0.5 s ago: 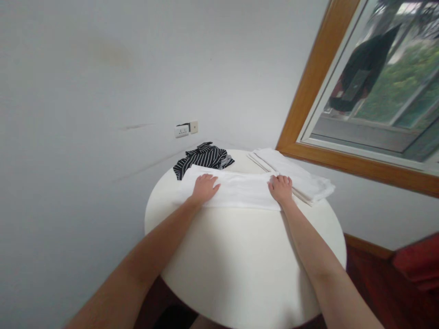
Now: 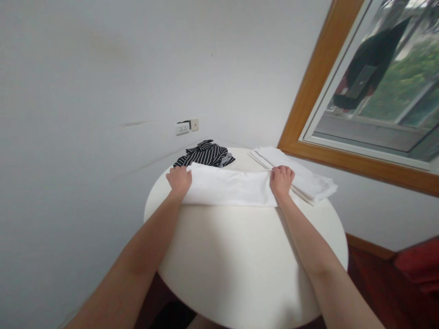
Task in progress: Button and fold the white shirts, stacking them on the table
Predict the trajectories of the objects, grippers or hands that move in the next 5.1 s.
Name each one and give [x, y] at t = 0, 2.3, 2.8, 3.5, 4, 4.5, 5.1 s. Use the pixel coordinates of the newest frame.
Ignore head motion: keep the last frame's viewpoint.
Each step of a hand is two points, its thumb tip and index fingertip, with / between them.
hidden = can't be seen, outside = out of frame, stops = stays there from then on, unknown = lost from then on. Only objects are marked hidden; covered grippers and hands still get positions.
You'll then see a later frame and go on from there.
folded white shirt: [230, 186] [238, 192] [330, 166] [302, 168] [313, 159] [306, 172] [306, 172]
left hand: [189, 171]/[185, 170] [191, 185]/[194, 181] [253, 159]/[254, 156] [268, 166]/[261, 161] [289, 169]/[286, 168] [281, 187]/[278, 176] [211, 169]/[205, 161]
right hand: [275, 174]/[274, 172] [292, 181]/[291, 184] [403, 147]/[393, 150] [322, 185]/[321, 186] [332, 153]/[329, 144] [340, 186]/[358, 179] [253, 191]/[248, 187]

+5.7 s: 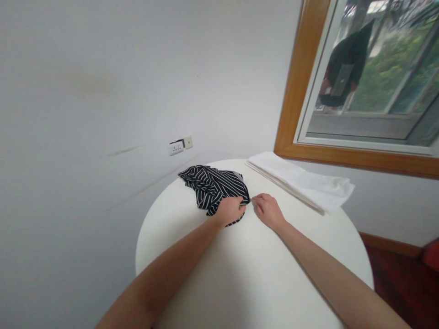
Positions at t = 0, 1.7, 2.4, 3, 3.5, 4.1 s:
black shirt with white stripes: [216, 188] [241, 219] [240, 261] [240, 254] [243, 248] [242, 249]
left hand: [244, 206]/[242, 205] [222, 188]/[224, 193] [230, 193]/[226, 193] [216, 184]/[216, 180] unknown

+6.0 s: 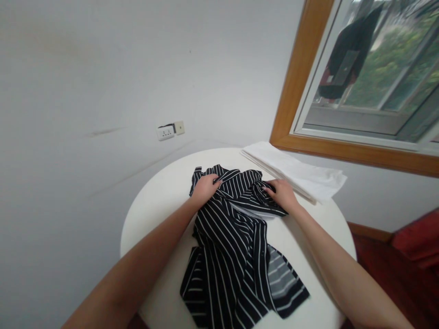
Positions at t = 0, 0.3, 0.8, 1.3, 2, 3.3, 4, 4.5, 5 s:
left hand: [221, 181]/[220, 181] [217, 177]/[215, 181] [213, 178]/[212, 182] [208, 174]/[205, 178] [214, 186]/[216, 182] [206, 175]/[207, 173] [215, 181]/[215, 179] [217, 184]/[215, 175] [222, 187]/[221, 187]
right hand: [265, 187]/[266, 183] [272, 179]/[270, 181] [294, 166]/[293, 169] [297, 167]/[297, 166] [259, 196]/[262, 184] [271, 176]/[275, 178] [274, 184]/[268, 175] [258, 200]/[254, 196] [255, 194]/[253, 195]

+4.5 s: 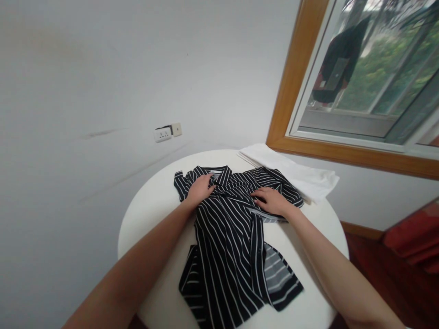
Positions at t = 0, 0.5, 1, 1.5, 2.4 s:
left hand: [214, 185]/[213, 176] [220, 188]/[218, 188] [224, 192]/[224, 183] [223, 208]/[223, 188] [204, 178]/[197, 173]
right hand: [255, 201]/[251, 196] [252, 194]/[250, 196] [249, 201]/[250, 189] [250, 203]/[250, 192] [233, 194]/[236, 186]

